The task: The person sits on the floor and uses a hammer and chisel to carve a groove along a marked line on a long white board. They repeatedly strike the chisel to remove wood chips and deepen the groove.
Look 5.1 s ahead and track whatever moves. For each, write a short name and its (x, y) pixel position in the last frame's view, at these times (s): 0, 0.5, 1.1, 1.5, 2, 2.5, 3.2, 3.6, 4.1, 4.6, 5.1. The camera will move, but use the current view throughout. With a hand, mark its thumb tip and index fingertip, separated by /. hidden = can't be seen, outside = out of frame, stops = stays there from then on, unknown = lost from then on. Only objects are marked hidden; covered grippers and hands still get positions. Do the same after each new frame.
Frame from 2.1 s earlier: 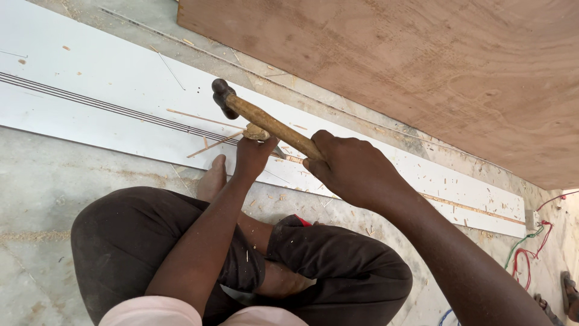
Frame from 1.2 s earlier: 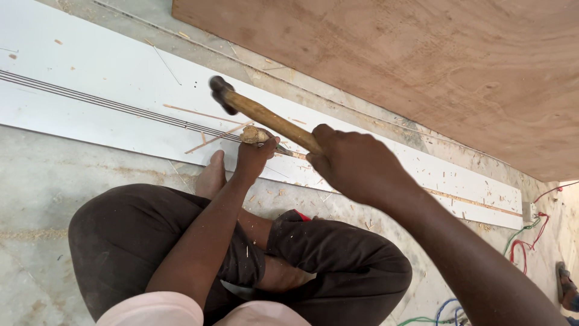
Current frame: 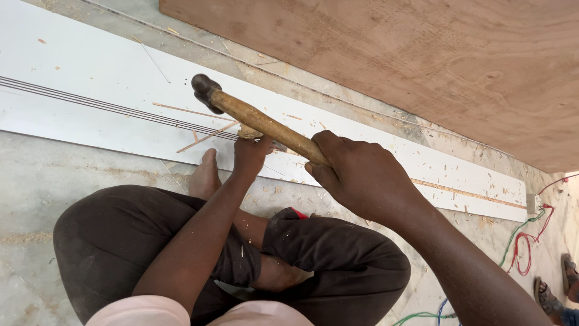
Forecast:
ball-peen hammer with wooden handle: (260, 122) (279, 136) (259, 134) (277, 126) (282, 122) (256, 114) (285, 120) (259, 125) (304, 138) (318, 187) (309, 186)
chisel with frayed wooden handle: (261, 140) (264, 145) (255, 144) (249, 136) (259, 136) (261, 138) (259, 135) (249, 137) (245, 128) (247, 126) (252, 128)
left hand: (273, 133)/(269, 131) (274, 139)/(272, 136) (267, 138)/(263, 133) (260, 134)/(258, 136) (273, 133)/(264, 133) (274, 134)/(264, 128) (273, 134)/(266, 133) (262, 135)/(262, 136) (261, 126)/(253, 130) (265, 130)/(253, 131) (268, 132)/(257, 131)
right hand: (308, 169)/(319, 154) (317, 166)/(331, 154) (307, 171)/(319, 159) (319, 164)/(333, 157) (321, 164)/(335, 160) (308, 162)/(317, 148) (324, 155)/(335, 150) (308, 165)/(314, 149) (325, 180)/(333, 172) (310, 208)/(305, 217) (301, 209)/(297, 218)

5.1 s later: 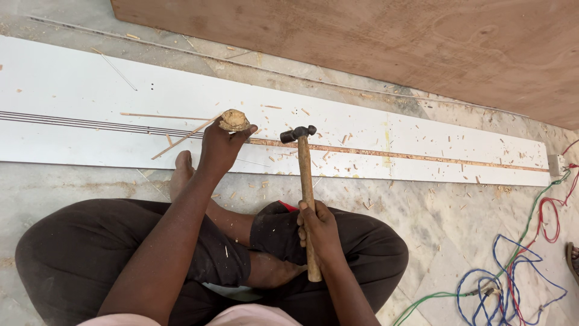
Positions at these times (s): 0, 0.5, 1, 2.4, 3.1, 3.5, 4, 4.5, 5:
ball-peen hammer with wooden handle: (306, 178) (305, 173) (311, 149) (309, 141) (297, 154) (282, 147) (248, 126) (244, 120) (214, 121)
chisel with frayed wooden handle: (237, 128) (236, 130) (241, 131) (228, 131) (230, 121) (236, 123) (213, 119) (225, 124) (219, 124)
left hand: (255, 129)/(244, 130) (253, 130)/(242, 129) (254, 132)/(243, 120) (230, 121)/(233, 125) (247, 121)/(238, 119) (247, 123)/(240, 118) (228, 117)/(229, 125) (233, 120)/(235, 117) (231, 116)/(233, 112)
right hand: (301, 203)/(299, 212) (302, 196)/(299, 205) (319, 198)/(325, 184) (325, 187)/(330, 191) (308, 196)/(309, 201) (306, 194)/(314, 183) (292, 173)/(305, 159) (283, 150)/(300, 136) (264, 153)/(277, 135)

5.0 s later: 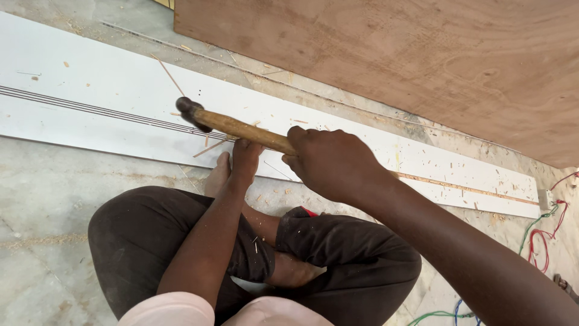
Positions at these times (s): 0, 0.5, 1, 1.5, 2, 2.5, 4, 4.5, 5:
ball-peen hammer with wooden handle: (249, 133) (271, 143) (260, 120) (257, 129) (273, 136) (265, 118) (319, 169) (316, 175) (311, 173)
chisel with frayed wooden handle: (249, 141) (261, 151) (258, 139) (256, 140) (259, 143) (258, 136) (230, 128) (191, 114) (217, 122)
left hand: (260, 134)/(262, 131) (268, 142)/(266, 137) (270, 134)/(266, 134) (267, 135)/(266, 142) (270, 135)/(269, 137) (269, 134)/(264, 136) (250, 121)/(240, 123) (191, 96)/(184, 100) (233, 121)/(225, 124)
right hand: (290, 163)/(303, 149) (291, 160)/(303, 151) (294, 153)/(309, 143) (298, 160)/(306, 142) (302, 160)/(313, 149) (301, 151)/(313, 139) (313, 183)/(313, 187) (310, 180)/(311, 184) (309, 178)/(303, 182)

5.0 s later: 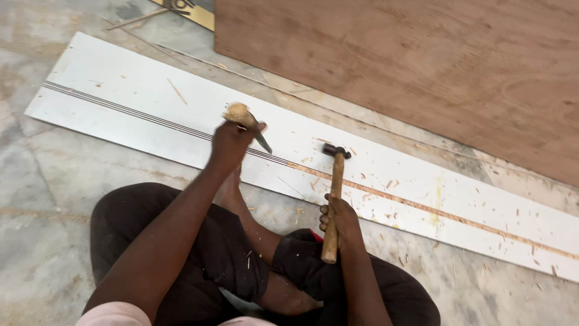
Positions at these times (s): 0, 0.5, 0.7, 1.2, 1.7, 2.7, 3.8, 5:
ball-peen hammer with wooden handle: (336, 190) (339, 189) (337, 187) (335, 188) (336, 186) (341, 187) (343, 188) (375, 223)
chisel with frayed wooden handle: (249, 126) (282, 146) (285, 145) (290, 146) (291, 151) (300, 148) (280, 138) (340, 158)
left hand: (263, 127)/(256, 129) (297, 151)/(285, 150) (299, 152)/(287, 145) (296, 151)/(288, 142) (292, 155)/(288, 140) (305, 156)/(293, 151) (283, 141)/(281, 139) (331, 164)/(334, 159)
right hand: (332, 196)/(326, 198) (330, 194)/(329, 199) (328, 194)/(327, 199) (326, 194)/(326, 199) (326, 193)/(326, 198) (347, 232)/(359, 221) (351, 235)/(362, 225) (350, 242)/(347, 237)

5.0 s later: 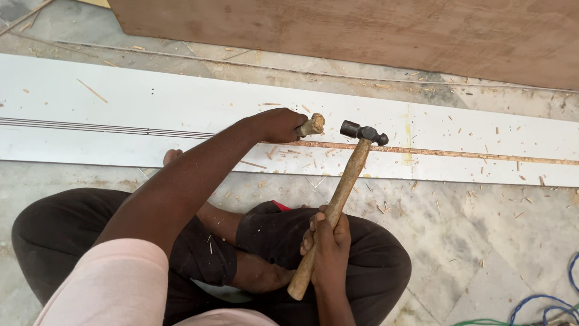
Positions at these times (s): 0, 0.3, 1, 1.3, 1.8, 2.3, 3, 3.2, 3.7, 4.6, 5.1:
ball-peen hammer with wooden handle: (344, 188) (353, 189) (349, 195) (341, 196) (339, 199) (328, 192) (318, 196) (328, 200) (322, 197) (312, 186) (291, 167)
chisel with frayed wooden handle: (303, 130) (303, 131) (301, 135) (301, 134) (297, 140) (295, 134) (293, 137) (291, 134) (195, 46) (208, 104) (217, 110)
left hand: (295, 139)/(298, 133) (295, 139)/(297, 134) (293, 142)/(295, 136) (291, 144)/(295, 136) (287, 140)/(290, 139) (284, 144)/(288, 136) (280, 140)/(286, 134) (278, 140)/(286, 135) (206, 49)/(201, 29) (222, 110)/(218, 108) (228, 116)/(221, 112)
right hand: (321, 213)/(320, 209) (322, 216)/(324, 207) (320, 215)/(322, 211) (313, 215)/(314, 213) (321, 225)/(320, 221) (311, 218)/(311, 218) (299, 215)/(297, 214) (309, 216)/(308, 212) (309, 206)/(306, 209) (301, 200)/(302, 203) (281, 199)/(284, 191)

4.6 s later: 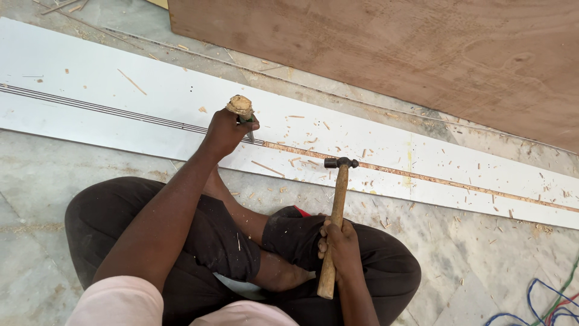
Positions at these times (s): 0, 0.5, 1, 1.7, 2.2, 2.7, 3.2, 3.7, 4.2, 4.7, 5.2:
ball-peen hammer with wooden handle: (337, 208) (323, 189) (306, 198) (310, 172) (407, 90) (351, 108) (334, 111) (303, 161) (298, 184) (293, 163) (283, 126)
chisel with frayed wooden handle: (244, 119) (250, 124) (254, 119) (251, 131) (251, 130) (247, 129) (243, 129) (201, 114) (231, 125) stops
left hand: (257, 126)/(252, 123) (261, 131)/(253, 126) (262, 127)/(258, 124) (260, 137)/(254, 126) (259, 138)/(250, 133) (256, 137)/(251, 134) (252, 137)/(248, 134) (213, 113)/(204, 109) (243, 131)/(236, 128) (243, 133)/(237, 131) (243, 136)/(236, 130)
right hand: (326, 221)/(325, 223) (312, 219)/(312, 211) (298, 229)/(299, 225) (309, 219)/(317, 207) (376, 191)/(378, 193) (343, 185)/(356, 172) (327, 181)/(339, 170) (310, 202)/(316, 200) (299, 221)/(303, 217) (302, 211)/(310, 201) (313, 181)/(326, 168)

